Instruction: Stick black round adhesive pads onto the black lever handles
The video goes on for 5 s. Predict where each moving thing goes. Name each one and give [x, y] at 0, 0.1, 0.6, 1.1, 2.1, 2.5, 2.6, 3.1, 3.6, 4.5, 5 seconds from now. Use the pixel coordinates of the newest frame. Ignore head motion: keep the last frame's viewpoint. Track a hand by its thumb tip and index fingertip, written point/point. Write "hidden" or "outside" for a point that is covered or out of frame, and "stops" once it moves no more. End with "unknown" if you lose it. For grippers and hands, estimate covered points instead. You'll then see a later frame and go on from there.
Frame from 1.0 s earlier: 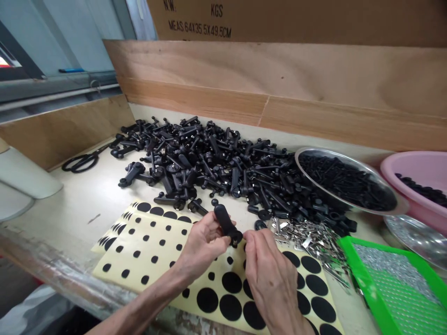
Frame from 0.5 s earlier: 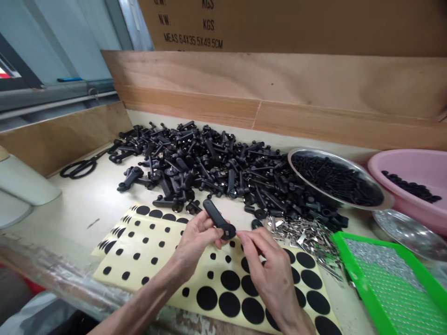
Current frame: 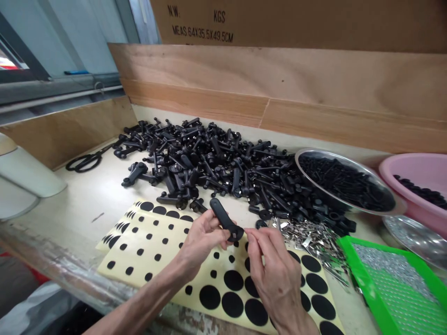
black lever handle: [226, 220] [226, 220] [224, 218] [229, 221] [219, 219] [228, 226] [223, 231] [189, 261] hidden hidden hidden
black round adhesive pad: [237, 233] [237, 233] [235, 232] [240, 238] [232, 232] [236, 243] [232, 248] [198, 282] hidden hidden hidden
black round adhesive pad: [210, 297] [210, 297] [210, 297] [210, 297] [210, 297] [210, 297] [210, 297] [210, 297] [210, 297] [206, 312] [214, 264]
left hand: [234, 232]/[235, 217] [234, 231]/[233, 218] [233, 227]/[231, 217] [238, 230]/[237, 221] [230, 228]/[227, 218] [237, 240]/[240, 223] [231, 244]/[237, 229] [195, 276]/[203, 246] unknown
right hand: [252, 237]/[246, 232] [251, 238]/[244, 235] [248, 240]/[240, 232] [261, 239]/[250, 229] [232, 235]/[233, 232] [243, 229]/[241, 242] [239, 234]/[236, 243] [222, 293]/[208, 258] [223, 301]/[218, 293] [218, 319]/[217, 331] [231, 273]/[232, 253]

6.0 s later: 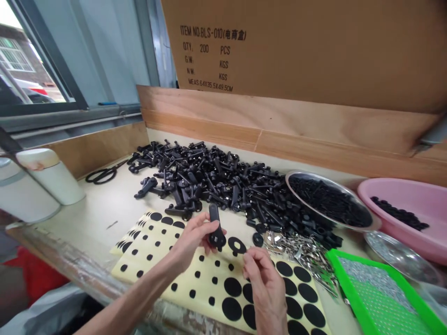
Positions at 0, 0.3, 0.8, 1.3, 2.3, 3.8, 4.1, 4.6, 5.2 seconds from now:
black lever handle: [216, 226] [211, 240] [213, 240] [212, 241] [212, 240] [207, 243] [203, 253] [206, 264] hidden
black round adhesive pad: [237, 246] [229, 252] [220, 254] [219, 256] [219, 255] [215, 259] [213, 267] [213, 284] hidden
left hand: [219, 221]/[220, 226] [214, 235]/[217, 239] [214, 235]/[217, 239] [214, 236]/[216, 241] [215, 238]/[218, 237] [214, 249]/[214, 243] [209, 256]/[209, 251] [214, 269]/[210, 262] [195, 329]/[207, 309]
right hand: [247, 256]/[246, 260] [238, 255]/[236, 268] [228, 253]/[226, 268] [226, 254]/[227, 270] [226, 255]/[226, 267] [230, 282]/[222, 255] [228, 311]/[210, 302] [245, 313]/[230, 300] [243, 315]/[240, 308]

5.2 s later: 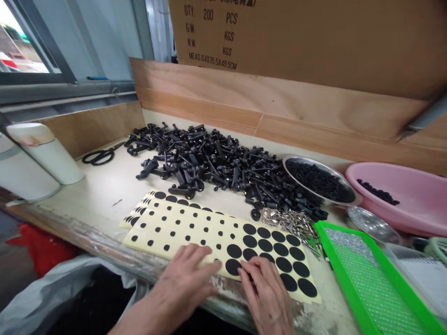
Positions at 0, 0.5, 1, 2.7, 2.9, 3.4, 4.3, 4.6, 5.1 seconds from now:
black lever handle: [182, 193] [182, 193] [182, 193] [188, 196] [211, 207] [224, 205] [220, 205] stops
black round adhesive pad: [233, 267] [232, 266] [231, 268] [242, 226] [244, 192] [244, 192] [225, 215] stops
left hand: [204, 279]/[214, 265] [228, 282]/[235, 267] [223, 281]/[232, 272] [185, 195]/[191, 194] [205, 200]/[212, 202] [227, 201]/[232, 202] [222, 200]/[225, 205] stops
right hand: [243, 269]/[240, 264] [241, 275]/[240, 280] [240, 277]/[238, 283] [248, 232]/[249, 231] [235, 224]/[244, 208] [240, 209]/[246, 201] [233, 214]/[233, 228] stops

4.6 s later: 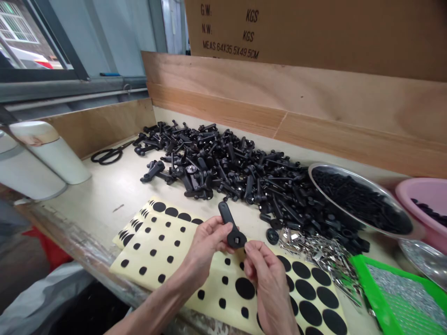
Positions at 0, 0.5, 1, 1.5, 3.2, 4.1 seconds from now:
left hand: [233, 222]/[237, 228] [234, 222]/[237, 228] [239, 228]/[240, 226] [243, 234]/[240, 225] [139, 315]/[151, 292] [239, 314]/[249, 297]
right hand: [248, 241]/[245, 256] [248, 241]/[245, 257] [247, 241]/[246, 256] [252, 249]/[244, 242] [280, 305]/[274, 297] [254, 295]/[253, 303]

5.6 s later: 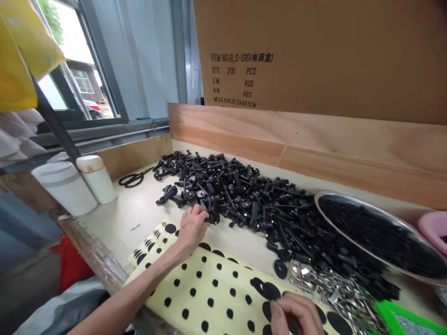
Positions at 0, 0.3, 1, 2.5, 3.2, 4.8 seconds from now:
black lever handle: [209, 218] [231, 234] [239, 252] [242, 254] [239, 256] hidden
black round adhesive pad: hidden [274, 255] [266, 263] [251, 271] [251, 272] hidden
left hand: [210, 222]/[213, 220] [226, 234]/[228, 241] [243, 253]/[248, 255] [247, 258]/[254, 257] [250, 266]/[248, 255] unknown

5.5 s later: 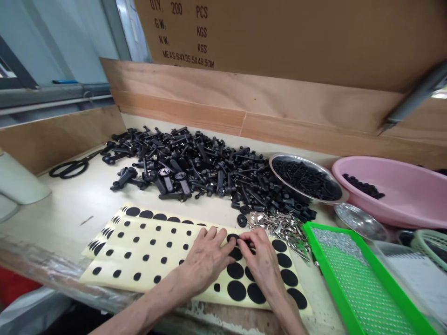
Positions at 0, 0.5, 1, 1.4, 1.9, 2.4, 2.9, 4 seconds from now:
black lever handle: [172, 195] [172, 195] [172, 195] [173, 198] [217, 231] [228, 215] [211, 217] [213, 219]
black round adhesive pad: [233, 239] [231, 243] [218, 234] [216, 235] [234, 212] [243, 210] [225, 225] [218, 232]
left hand: [232, 256]/[235, 240] [226, 247]/[227, 242] [213, 232]/[213, 238] [183, 205]/[187, 198] [205, 224]/[213, 227] [217, 214]/[217, 205] [214, 211]/[220, 218] [216, 214]/[220, 225]
right hand: [243, 238]/[240, 239] [240, 240]/[240, 248] [227, 232]/[227, 238] [228, 239]/[228, 244] [223, 233]/[236, 209] [236, 224]/[248, 209] [234, 227]/[234, 238] [226, 230]/[226, 242]

